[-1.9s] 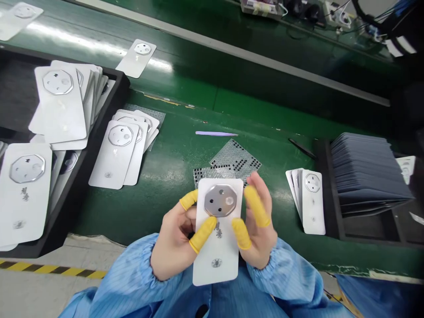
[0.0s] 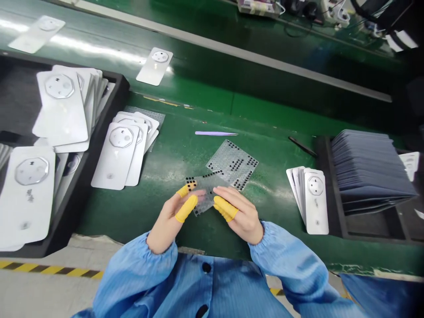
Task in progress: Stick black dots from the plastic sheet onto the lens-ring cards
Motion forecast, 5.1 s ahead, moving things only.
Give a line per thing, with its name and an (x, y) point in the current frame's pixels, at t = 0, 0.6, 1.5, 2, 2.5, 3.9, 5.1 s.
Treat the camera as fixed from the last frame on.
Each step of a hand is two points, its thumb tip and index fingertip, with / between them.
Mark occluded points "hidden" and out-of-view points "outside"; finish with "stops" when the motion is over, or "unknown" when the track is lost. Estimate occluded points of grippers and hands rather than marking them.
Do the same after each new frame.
clear plastic sheet of black dots: (208, 192) (205, 199) (215, 199) hidden hidden (199, 193) (199, 193)
white lens-ring card: (154, 66) (154, 66) hidden hidden (225, 197) (224, 200) (231, 204)
left hand: (199, 198)/(199, 193) (210, 206)/(208, 199) unknown
right hand: (223, 210)/(213, 201) (215, 206)/(206, 204) (217, 195)/(207, 193) unknown

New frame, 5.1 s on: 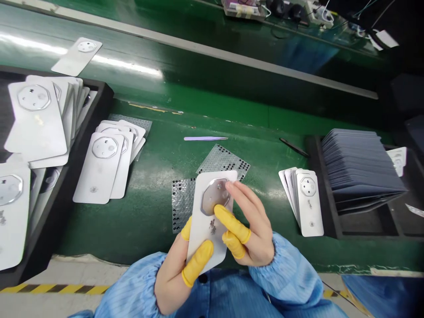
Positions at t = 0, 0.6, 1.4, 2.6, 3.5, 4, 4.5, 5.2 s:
left hand: (207, 241)/(206, 211) (213, 240)/(209, 207) (210, 234)/(207, 205) (219, 216)/(218, 208) (215, 220)/(218, 216) (219, 223)/(221, 212) (218, 215)/(219, 209) (218, 218)/(217, 200)
right hand: (230, 238)/(216, 214) (244, 229)/(224, 206) (246, 209)/(248, 180) (226, 212)/(233, 193) (226, 219)/(239, 194) (230, 217)/(244, 191) (227, 212)/(235, 194) (227, 214)/(233, 196)

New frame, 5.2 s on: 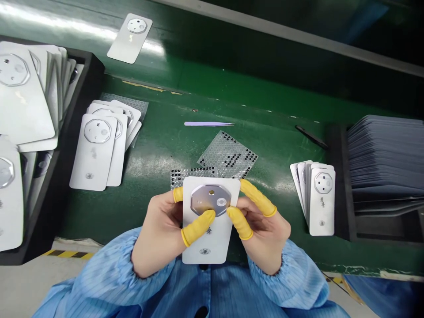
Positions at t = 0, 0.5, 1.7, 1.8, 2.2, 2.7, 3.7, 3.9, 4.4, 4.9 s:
white lens-ring card: (209, 220) (209, 214) (208, 218) (208, 218) (208, 218) (210, 218) (150, 167) (156, 164) (159, 163) (166, 163)
purple tweezers: (209, 124) (209, 124) (209, 124) (209, 124) (209, 124) (209, 124) (203, 121) (193, 129) (170, 150) (177, 150)
left hand: (218, 217)/(217, 198) (215, 205)/(199, 164) (218, 199)/(212, 178) (216, 198)/(214, 182) (220, 207)/(216, 200) (221, 211)/(218, 201) (153, 156)/(147, 134) (155, 166)/(159, 154) (151, 166)/(158, 164) (156, 176)/(161, 173)
right hand: (228, 212)/(236, 195) (228, 206)/(233, 191) (226, 200)/(233, 185) (227, 200)/(237, 179) (227, 202)/(230, 189) (227, 205)/(231, 194) (204, 121)/(200, 120) (201, 137)/(188, 128) (188, 155)/(165, 152) (196, 155)/(178, 158)

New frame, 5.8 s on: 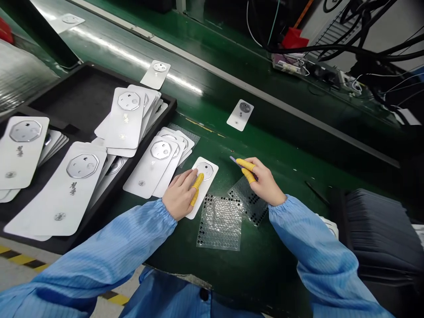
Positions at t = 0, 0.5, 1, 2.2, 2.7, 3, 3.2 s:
white lens-ring card: (199, 187) (199, 187) (200, 187) (197, 186) outside hidden hidden
purple tweezers: (243, 166) (215, 178) (215, 181) (248, 165) stops
left hand: (192, 195)/(195, 192) (194, 190)/(197, 190) (194, 191)/(196, 193) (200, 187)/(195, 166) outside/(246, 250) outside/(263, 301) unknown
right hand: (244, 171)/(234, 162) (226, 187)/(210, 184) (226, 188)/(211, 184) (214, 161)/(217, 168) outside/(381, 314) unknown

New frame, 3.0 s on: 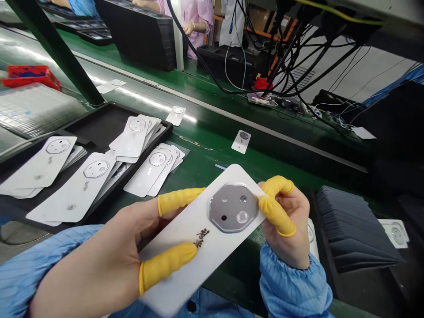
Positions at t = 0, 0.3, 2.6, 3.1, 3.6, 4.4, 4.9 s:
clear plastic sheet of black dots: (208, 222) (208, 222) (208, 222) (208, 222) (208, 222) (202, 217) (218, 215)
white lens-ring card: (202, 238) (201, 254) (183, 230) (182, 230) (166, 228) (141, 237) (185, 244)
white lens-ring card: (241, 141) (241, 141) (257, 149) (256, 145) (254, 142) (156, 162) (156, 162)
left hand: (188, 252)/(202, 200) (210, 263)/(218, 211) (213, 201)/(206, 215) (193, 204)/(197, 213) (174, 205)/(175, 201) (144, 212)/(131, 198) (198, 233)/(200, 227)
right hand: (258, 198)/(263, 199) (259, 201)/(266, 204) (257, 149)/(262, 147) unknown

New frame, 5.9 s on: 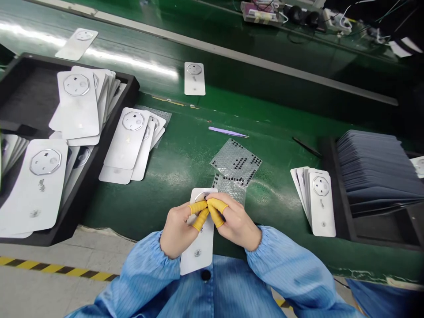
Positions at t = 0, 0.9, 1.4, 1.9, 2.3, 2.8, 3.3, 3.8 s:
white lens-ring card: (199, 231) (150, 237) hidden (198, 244) (219, 238) (221, 241) (222, 241) (231, 231)
left hand: (205, 213)/(212, 209) (161, 203)/(207, 150) unknown
right hand: (215, 212)/(204, 204) (218, 200)/(210, 191) unknown

